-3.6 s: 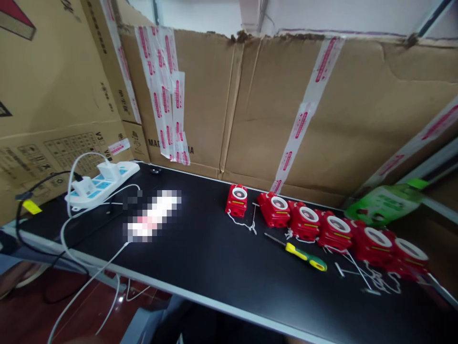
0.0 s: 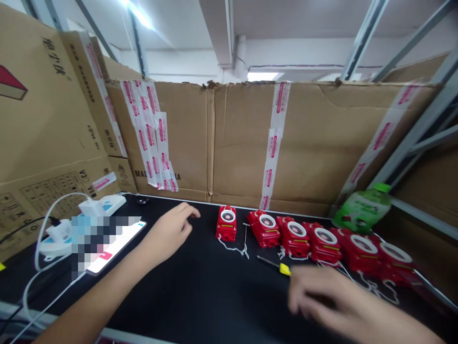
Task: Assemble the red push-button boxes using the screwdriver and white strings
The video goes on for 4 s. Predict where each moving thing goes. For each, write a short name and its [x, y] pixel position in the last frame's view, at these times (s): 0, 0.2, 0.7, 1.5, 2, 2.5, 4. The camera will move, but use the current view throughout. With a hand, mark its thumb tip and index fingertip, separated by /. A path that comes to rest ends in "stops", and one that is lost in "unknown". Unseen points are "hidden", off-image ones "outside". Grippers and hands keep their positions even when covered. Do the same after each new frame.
white string: [235, 249] [235, 249] [235, 249] [235, 249] [239, 249] [226, 254] [229, 251]
T-shaped metal pin: [245, 235] [245, 235] [245, 235] [245, 235] [245, 235] [239, 240] [236, 239]
left hand: [186, 223]/[198, 218] [202, 219]/[211, 217] [205, 223]/[212, 223] [229, 261]/[236, 250] [228, 255]/[232, 250] [212, 257]/[213, 257] [228, 256]/[230, 256]
right hand: [285, 277]/[281, 281] [268, 225]/[265, 228] [267, 243]/[269, 253] [268, 260]/[266, 261] [261, 250]/[259, 249] [243, 249]/[242, 253] [227, 248]/[234, 255]

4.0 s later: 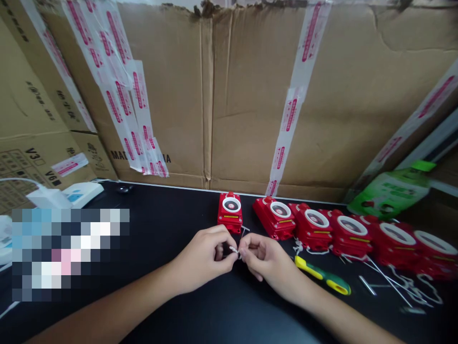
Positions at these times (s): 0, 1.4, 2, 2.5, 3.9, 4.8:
left hand: [233, 257]/[236, 257] [237, 260]/[235, 266] [240, 259]/[238, 267] [239, 262]/[239, 269] [231, 264]/[237, 267] [233, 268]/[235, 271]
right hand: [234, 249]/[242, 257] [243, 258]/[241, 261] [243, 257]/[241, 262] [245, 263]/[245, 267] [241, 272]/[240, 274] [242, 278]/[240, 278]

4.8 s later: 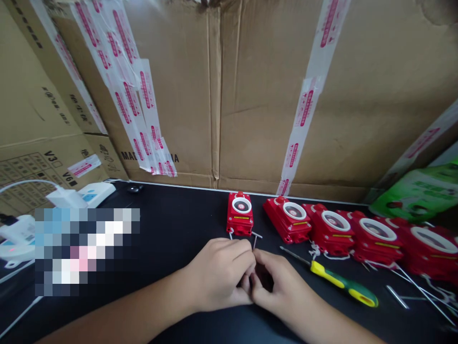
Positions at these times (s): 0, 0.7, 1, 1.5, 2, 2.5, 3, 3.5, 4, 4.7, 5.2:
left hand: [245, 272]/[247, 276] [239, 268]/[242, 267] [236, 264]/[239, 263] [239, 267]/[242, 266] [242, 266]/[244, 264] [244, 271]/[246, 269] [246, 271]/[246, 271] [244, 264]/[245, 268] [245, 266]/[247, 272] [246, 272]/[249, 271] [244, 275]/[245, 272]
right hand: [255, 284]/[253, 283] [257, 270]/[257, 271] [256, 270]/[256, 272] [251, 271]/[249, 272] [250, 269]/[250, 271] [252, 268]/[251, 272] [253, 267]/[257, 276] [254, 267]/[251, 272] [256, 266]/[252, 270] [258, 269]/[255, 275] [257, 274]/[254, 280]

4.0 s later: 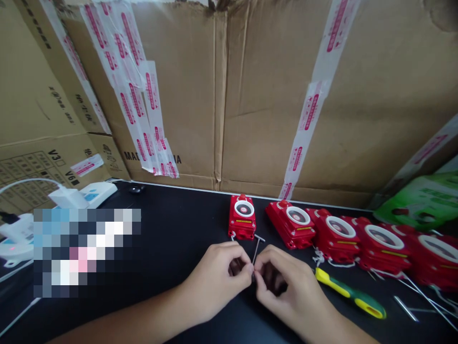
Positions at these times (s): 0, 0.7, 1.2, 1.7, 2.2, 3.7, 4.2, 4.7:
white string: [253, 270] [254, 275] [252, 276] [234, 236] stops
left hand: [247, 271]/[250, 277] [248, 278]/[251, 277] [247, 281]/[248, 278] [249, 281]/[249, 277] [249, 288]/[245, 284] [246, 286]/[242, 283] stops
right hand: [259, 272]/[255, 276] [261, 275]/[257, 281] [260, 280]/[257, 286] [261, 277]/[258, 285] [255, 284]/[253, 290] [257, 279]/[254, 289] [255, 281]/[254, 290] [248, 285]/[249, 287]

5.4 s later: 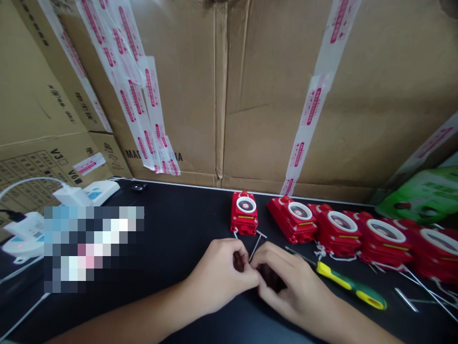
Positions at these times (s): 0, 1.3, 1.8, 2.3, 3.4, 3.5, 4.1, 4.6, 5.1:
white string: [235, 233] [253, 262] [254, 266] [251, 263] stops
left hand: [250, 276]/[249, 273] [249, 265]/[246, 263] [251, 272]/[247, 268] [250, 268]/[247, 265] [245, 267]/[245, 264] [246, 266]/[245, 264] [246, 264]/[245, 262] [245, 263]/[244, 262] [246, 266]/[248, 264]
right hand: [261, 273]/[252, 273] [261, 268]/[255, 263] [262, 270]/[260, 273] [259, 266]/[255, 266] [259, 264]/[266, 268] [259, 265]/[268, 269] [261, 271]/[268, 274] [264, 258]/[272, 268] [258, 260]/[254, 265]

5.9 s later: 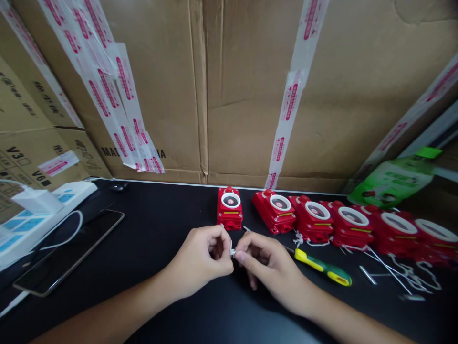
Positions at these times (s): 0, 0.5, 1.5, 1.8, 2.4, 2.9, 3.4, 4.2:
T-shaped metal pin: [246, 230] [247, 226] [238, 237] [247, 228] [247, 229] [245, 229] [240, 240] [240, 240]
left hand: [230, 259]/[229, 256] [236, 252]/[229, 244] [223, 260]/[225, 249] [225, 257]/[231, 255] [230, 261]/[231, 259] [227, 260]/[228, 259] [224, 261]/[226, 259] [223, 260]/[226, 259]
right hand: [234, 252]/[237, 260] [238, 246]/[240, 254] [235, 247]/[239, 256] [237, 245]/[240, 255] [236, 250]/[240, 256] [235, 254]/[236, 254] [239, 256]/[244, 258] [243, 243]/[248, 251]

